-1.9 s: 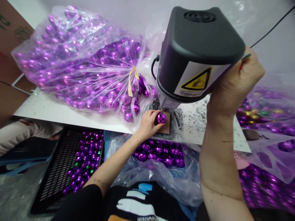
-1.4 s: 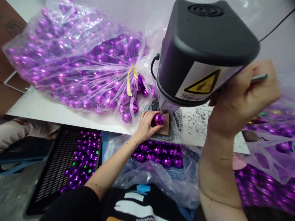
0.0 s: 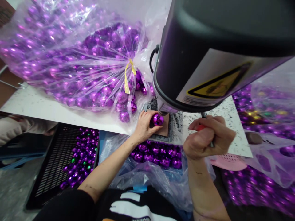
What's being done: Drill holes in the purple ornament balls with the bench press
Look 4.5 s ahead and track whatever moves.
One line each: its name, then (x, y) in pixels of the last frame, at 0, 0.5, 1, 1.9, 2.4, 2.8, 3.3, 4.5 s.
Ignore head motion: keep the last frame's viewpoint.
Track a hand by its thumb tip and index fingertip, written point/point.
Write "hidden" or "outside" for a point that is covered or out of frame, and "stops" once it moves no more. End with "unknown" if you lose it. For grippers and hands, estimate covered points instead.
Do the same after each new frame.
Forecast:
drill press lever with red grip: (206, 129) (204, 129) (272, 68) (271, 69) (269, 67) (273, 67) (273, 65) (266, 66)
purple ornament ball: (158, 120) (158, 119) (150, 148) hidden hidden hidden hidden hidden
purple ornament ball: (124, 115) (124, 115) (124, 115) (129, 118) (131, 118) (134, 116) (149, 127) (158, 119)
left hand: (163, 125)/(158, 114) (162, 126)/(159, 114) (155, 157)/(154, 136) (122, 113)/(125, 113) (124, 120)/(130, 109) (135, 121)/(132, 110) (144, 127)/(149, 118) (161, 125)/(158, 114)
right hand: (202, 127)/(193, 123) (206, 126)/(197, 120) outside/(236, 78) outside/(234, 74) (294, 33)/(230, 74) outside/(233, 74) outside/(235, 74) (292, 33)/(232, 70)

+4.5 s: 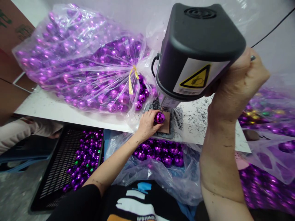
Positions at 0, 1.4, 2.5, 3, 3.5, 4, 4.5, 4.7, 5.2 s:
drill press lever with red grip: (239, 66) (199, 118) (236, 80) (229, 78) stops
purple ornament ball: (160, 118) (161, 118) (149, 140) hidden hidden hidden hidden hidden hidden
purple ornament ball: (138, 106) (138, 106) (138, 106) (139, 104) (144, 116) (151, 119) (155, 119) (158, 118) (154, 113)
left hand: (163, 123)/(160, 112) (164, 120)/(160, 113) (156, 145)/(154, 128) (142, 108)/(139, 99) (140, 111)/(149, 113) (156, 121)/(154, 113) (160, 124)/(157, 112) (163, 123)/(158, 112) (158, 114)/(155, 109)
right hand: (247, 45)/(217, 71) (197, 119)/(194, 110) (246, 58)/(214, 82) (247, 58)/(216, 84) (250, 59)/(214, 83) (250, 59)/(215, 82) (250, 59)/(216, 84) stops

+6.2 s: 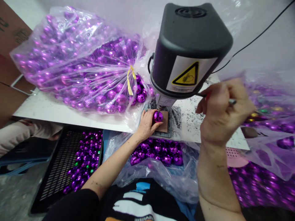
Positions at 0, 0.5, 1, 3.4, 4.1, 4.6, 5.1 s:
drill press lever with red grip: (216, 98) (201, 116) (196, 118) hidden (226, 61) stops
purple ornament ball: (141, 98) (141, 98) (141, 98) (141, 98) (140, 111) (143, 118) (147, 118)
left hand: (163, 122)/(158, 111) (162, 122)/(158, 111) (162, 122)/(158, 111) (141, 102)/(142, 97) (134, 107)/(139, 108) (143, 122)/(144, 111) (153, 124)/(147, 112)
right hand: (219, 84)/(207, 98) (192, 111)/(190, 113) (190, 114)/(188, 112) unknown

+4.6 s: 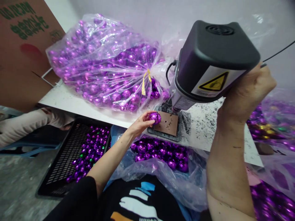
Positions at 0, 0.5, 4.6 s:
purple ornament ball: (155, 118) (158, 119) (106, 130)
left hand: (155, 121)/(156, 112) (164, 125)/(159, 113) (107, 130)/(107, 124)

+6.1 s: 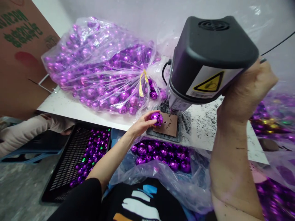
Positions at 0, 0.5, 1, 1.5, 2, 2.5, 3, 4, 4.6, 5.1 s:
drill press lever with red grip: hidden (249, 67) (251, 71) (253, 74) (218, 121) (217, 124) (211, 126) (250, 81) (243, 85) (244, 85)
purple ornament ball: (157, 119) (167, 118) (169, 120) (169, 119) (168, 118) (168, 118) (168, 118) hidden hidden hidden
purple ornament ball: hidden hidden hidden hidden hidden hidden hidden (152, 95) (153, 98) (152, 118)
left hand: (157, 120)/(160, 112) (170, 124)/(168, 113) (171, 126)/(169, 115) (171, 123)/(167, 116) (172, 123)/(168, 116) (172, 123)/(168, 116) (172, 123)/(168, 115) (161, 140)/(161, 125) (155, 101)/(153, 92) (148, 116)/(153, 108)

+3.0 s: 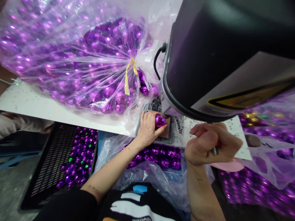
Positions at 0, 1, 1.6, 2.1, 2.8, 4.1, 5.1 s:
drill press lever with red grip: (212, 140) (289, 88) (274, 92) (273, 92) (276, 89) (279, 98) (216, 138)
purple ornament ball: hidden (142, 92) (143, 95) (140, 124) (149, 120) (160, 122) (160, 122)
left hand: (164, 124)/(160, 115) (152, 145)/(152, 129) (146, 98)/(144, 88) (136, 121)/(143, 109) (147, 113)/(152, 109) (165, 125)/(161, 115) (165, 125)/(161, 116)
right hand: (203, 130)/(195, 128) outside/(251, 94) outside/(248, 96) outside/(241, 89) outside/(243, 89) outside/(248, 98) (208, 128)/(205, 128)

